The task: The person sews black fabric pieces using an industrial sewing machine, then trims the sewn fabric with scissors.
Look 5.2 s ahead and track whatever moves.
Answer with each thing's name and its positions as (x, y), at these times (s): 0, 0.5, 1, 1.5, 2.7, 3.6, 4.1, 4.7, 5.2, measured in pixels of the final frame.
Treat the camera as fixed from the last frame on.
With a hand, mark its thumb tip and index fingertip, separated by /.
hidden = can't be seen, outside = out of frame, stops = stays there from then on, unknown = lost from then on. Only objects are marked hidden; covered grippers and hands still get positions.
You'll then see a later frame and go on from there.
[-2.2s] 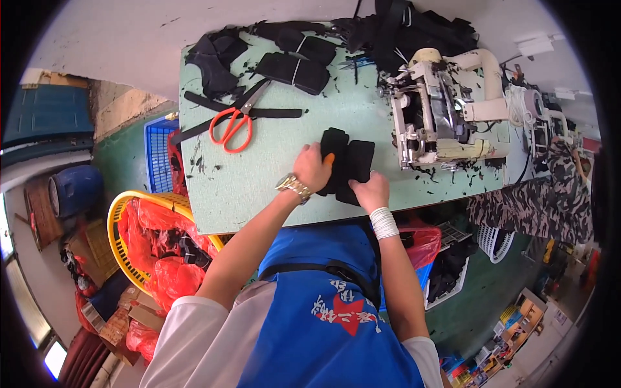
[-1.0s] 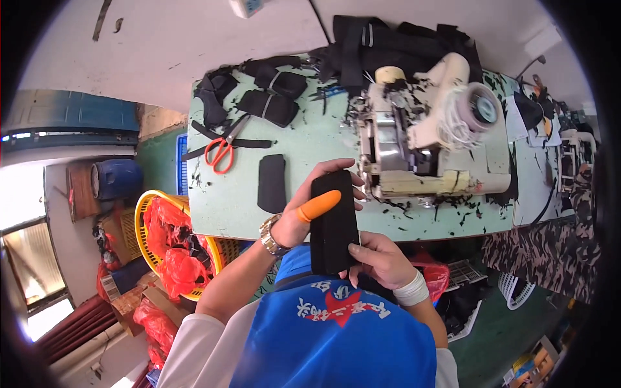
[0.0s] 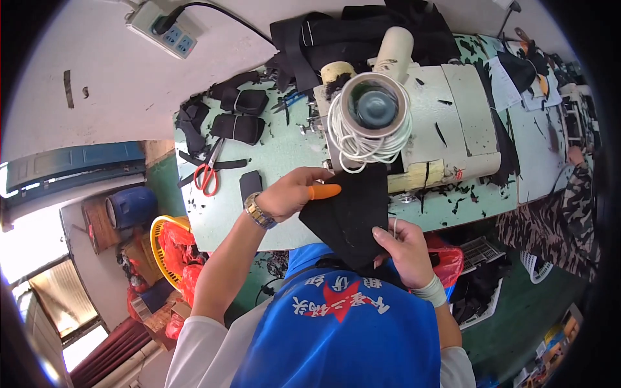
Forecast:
stack of black fabric pieces: (351, 215) (341, 220) (362, 214) (379, 207) (358, 213) (385, 204) (426, 190) (462, 139) (462, 139)
stack of black fabric pieces: (251, 186) (251, 186) (251, 186) (251, 186) (251, 186) (251, 186) (251, 186) (268, 206) (324, 239)
left hand: (325, 192)/(337, 179) (334, 184)/(342, 179) (344, 180)/(345, 177) (330, 184)/(344, 181) (330, 190)/(339, 192) (344, 191)/(348, 182) (321, 183)/(327, 192) (268, 199)/(268, 187) (314, 215)/(325, 178)
right hand: (378, 229)/(370, 229) (371, 228)/(362, 232) (378, 230)/(372, 231) (383, 231)/(379, 230) (377, 225)/(369, 222) (390, 221)/(385, 214) (422, 212)/(424, 204) (337, 244)/(344, 215) (340, 242)/(326, 233)

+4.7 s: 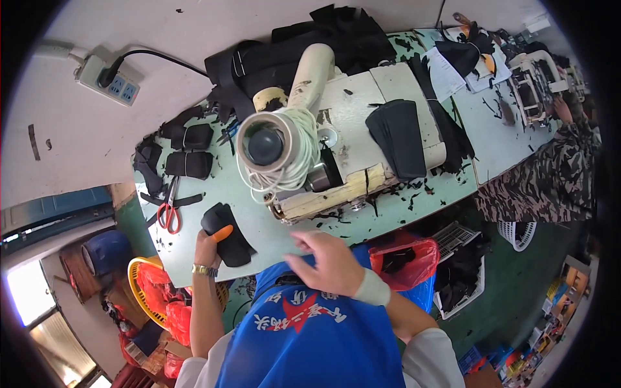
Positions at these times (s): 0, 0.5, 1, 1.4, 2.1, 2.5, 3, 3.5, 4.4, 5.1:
stack of black fabric pieces: (228, 235) (249, 272) (270, 240) (290, 231) (303, 227) (316, 219) (323, 213) (320, 235) (291, 267) (301, 228)
left hand: (227, 228)/(226, 216) (259, 239)/(265, 203) (257, 224)/(272, 191) (284, 210)/(289, 197) (289, 214)/(296, 208) (289, 212)/(300, 206) (288, 203)/(300, 199) (319, 237)/(333, 212) (285, 238)/(296, 207) (286, 206)/(287, 198)
right hand: (293, 261)/(295, 233) (293, 259)/(280, 253) (309, 251)/(307, 235) (328, 239)/(324, 235) (336, 238)/(331, 239) (339, 237)/(333, 236) (338, 239)/(333, 235) (330, 283)/(322, 277) (308, 267)/(307, 259) (316, 236)/(309, 233)

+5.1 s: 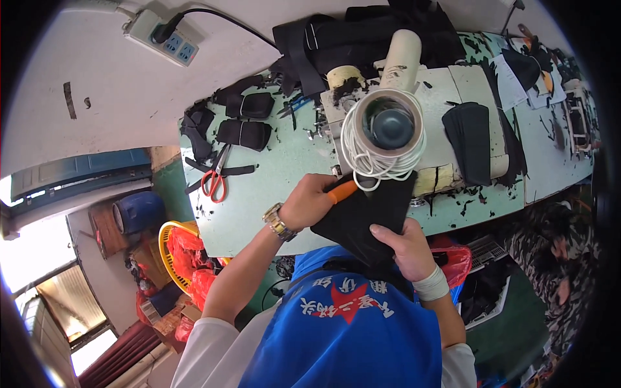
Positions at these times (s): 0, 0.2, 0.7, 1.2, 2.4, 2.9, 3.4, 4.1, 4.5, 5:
stack of black fabric pieces: (469, 141) (469, 141) (469, 141) (469, 141) (445, 282) (426, 301) (456, 289) hidden hidden hidden
stack of black fabric pieces: (371, 218) (374, 215) (388, 208) (398, 207) (439, 279) (415, 295) (452, 286) hidden hidden hidden
bundle of black fabric pieces: (244, 134) (244, 134) (244, 134) (244, 134) (244, 134) (244, 134) (244, 134) (244, 134) (255, 132) (237, 208)
left hand: (346, 190)/(347, 183) (346, 194)/(353, 189) (340, 198)/(352, 194) (393, 224)/(391, 202) (427, 279)/(443, 258) (416, 292)/(417, 283) (442, 279)/(447, 263) (251, 186)/(243, 177) (244, 141)/(249, 120) (238, 225)/(264, 209)
right hand: (374, 226)/(366, 222) (378, 229)/(369, 219) (386, 225)/(380, 217) (380, 247)/(388, 229) (459, 266)/(461, 244) (450, 289)/(454, 260) (452, 286)/(445, 279) (398, 246)/(396, 249) (301, 233)/(305, 227) (238, 211)/(237, 208)

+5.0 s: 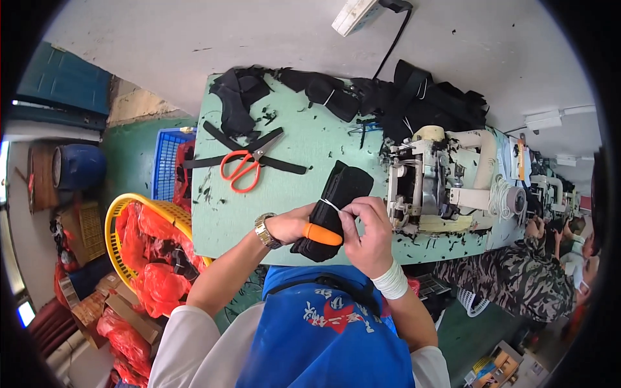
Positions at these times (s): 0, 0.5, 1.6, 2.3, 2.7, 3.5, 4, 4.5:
bundle of black fabric pieces: (333, 210) (319, 286) (310, 229) (291, 228) (289, 222) (250, 227) (269, 226) (271, 225)
stack of black fabric pieces: hidden hidden hidden (354, 219) (337, 220) stops
left hand: (327, 229)/(342, 217) (297, 306)/(311, 278) (314, 232)/(321, 220) (291, 233)/(301, 219) (291, 235)/(297, 216) (241, 224)/(263, 217) (265, 232)/(278, 219) (270, 238)/(277, 216)
right hand: (344, 215)/(348, 212) (347, 287)/(363, 279) (324, 235)/(325, 248) (361, 225)/(360, 231) (305, 239)/(315, 248) (270, 235)/(290, 214) (290, 239)/(300, 220) (288, 240)/(300, 241)

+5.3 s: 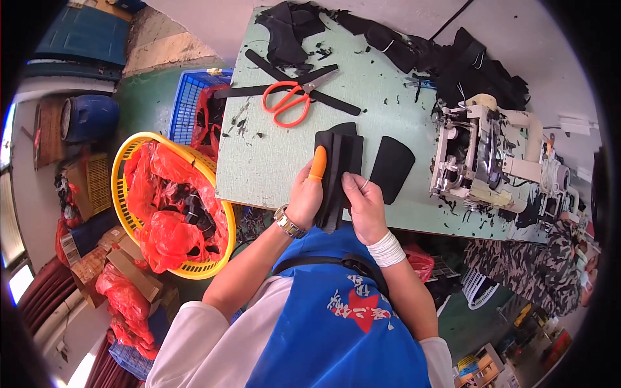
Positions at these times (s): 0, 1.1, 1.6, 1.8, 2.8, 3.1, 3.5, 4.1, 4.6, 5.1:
bundle of black fabric pieces: (336, 177) (341, 154) (346, 149) stops
stack of black fabric pieces: (392, 168) (390, 170) (399, 179) (407, 191) (466, 213) (477, 209) (480, 212) (487, 209) (493, 210) (489, 230)
left hand: (320, 162)/(330, 156) (354, 175)/(362, 163) (416, 186)/(386, 166) (420, 172)/(409, 139) (449, 184)/(442, 178) (460, 188)/(461, 174) (462, 186)/(449, 186) (468, 185)/(454, 185) (471, 206)/(461, 201) (484, 211)/(479, 201)
right hand: (340, 177)/(341, 193) (395, 181)/(401, 175) (382, 185)/(387, 183) (416, 212)/(413, 199) (471, 231)/(461, 230) (472, 231)/(463, 224) (474, 231)/(468, 221) (474, 231)/(471, 220) (470, 233)/(467, 225) (477, 236)/(471, 225)

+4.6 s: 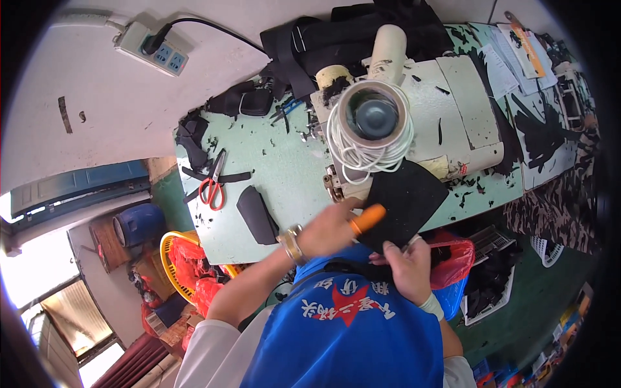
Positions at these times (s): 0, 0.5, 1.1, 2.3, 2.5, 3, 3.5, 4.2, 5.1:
bundle of black fabric pieces: (257, 214) (257, 214) (257, 214) (257, 214) (257, 214) (257, 214) (257, 216) (334, 220) (335, 211)
stack of black fabric pieces: (403, 204) (373, 244) (377, 219) (389, 203) (390, 201) (400, 200) (486, 118) (456, 134) (456, 134)
left hand: (369, 212)/(368, 207) (358, 222)/(367, 205) (347, 195)/(354, 194) (342, 192)/(350, 185) (338, 195)/(348, 188) (353, 186)/(357, 189) (249, 207)/(230, 215) (328, 233)/(316, 161) (321, 210)/(301, 161)
right hand: (386, 243)/(385, 232) (389, 246)/(386, 232) (397, 232)/(390, 222) (399, 230)/(396, 214) (401, 231)/(397, 215) (404, 233)/(402, 218) (480, 172)/(492, 147) (349, 230)/(337, 211) (351, 245)/(353, 212)

